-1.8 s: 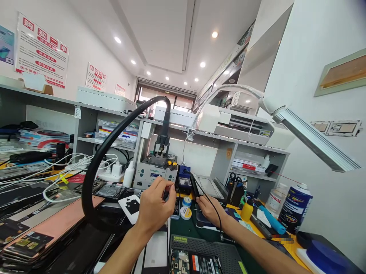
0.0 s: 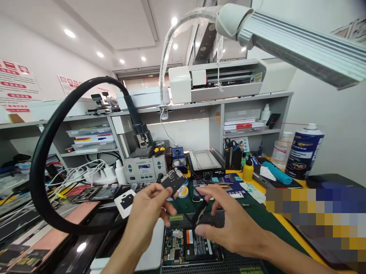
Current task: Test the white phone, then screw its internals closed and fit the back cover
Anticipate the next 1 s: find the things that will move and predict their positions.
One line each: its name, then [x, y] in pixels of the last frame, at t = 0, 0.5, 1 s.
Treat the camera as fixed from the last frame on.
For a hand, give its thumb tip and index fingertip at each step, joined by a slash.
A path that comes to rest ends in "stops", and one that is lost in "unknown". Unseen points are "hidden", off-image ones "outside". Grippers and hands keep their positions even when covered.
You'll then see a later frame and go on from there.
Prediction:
left hand: [174, 187]/[165, 196] [168, 183]/[167, 200] [174, 180]/[174, 193]
right hand: [199, 223]/[197, 189] [207, 198]/[202, 199] [210, 189]/[204, 203]

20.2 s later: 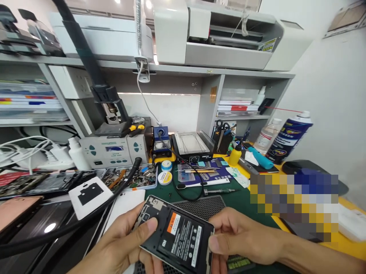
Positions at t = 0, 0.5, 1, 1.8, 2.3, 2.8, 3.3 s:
opened smartphone with exposed battery: [174, 234] [173, 228] [174, 227] [173, 234] [175, 240] [180, 209] [183, 212]
black inner phone frame cover: [174, 234] [173, 228] [174, 227] [173, 234] [175, 240] [179, 206] [182, 209]
left hand: [161, 214]/[172, 205] [164, 213]/[170, 207] [165, 213]/[170, 209] [163, 219]/[170, 209] [165, 228]/[174, 222] [181, 230]/[185, 231] [200, 247]/[199, 244]
right hand: [211, 241]/[207, 265] [210, 245]/[198, 248] [208, 245]/[198, 241] [207, 231]/[208, 255] [207, 244]/[218, 264] [203, 217]/[198, 251] [206, 226]/[202, 252]

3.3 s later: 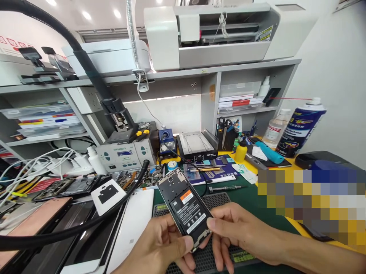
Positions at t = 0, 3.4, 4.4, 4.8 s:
opened smartphone with exposed battery: [185, 209] [200, 248] [204, 250] [198, 245]
black inner phone frame cover: [184, 205] [200, 247] [204, 249] [198, 243]
right hand: [206, 221]/[205, 245] [203, 235]/[223, 254] [204, 240]/[219, 255] [204, 226]/[211, 242]

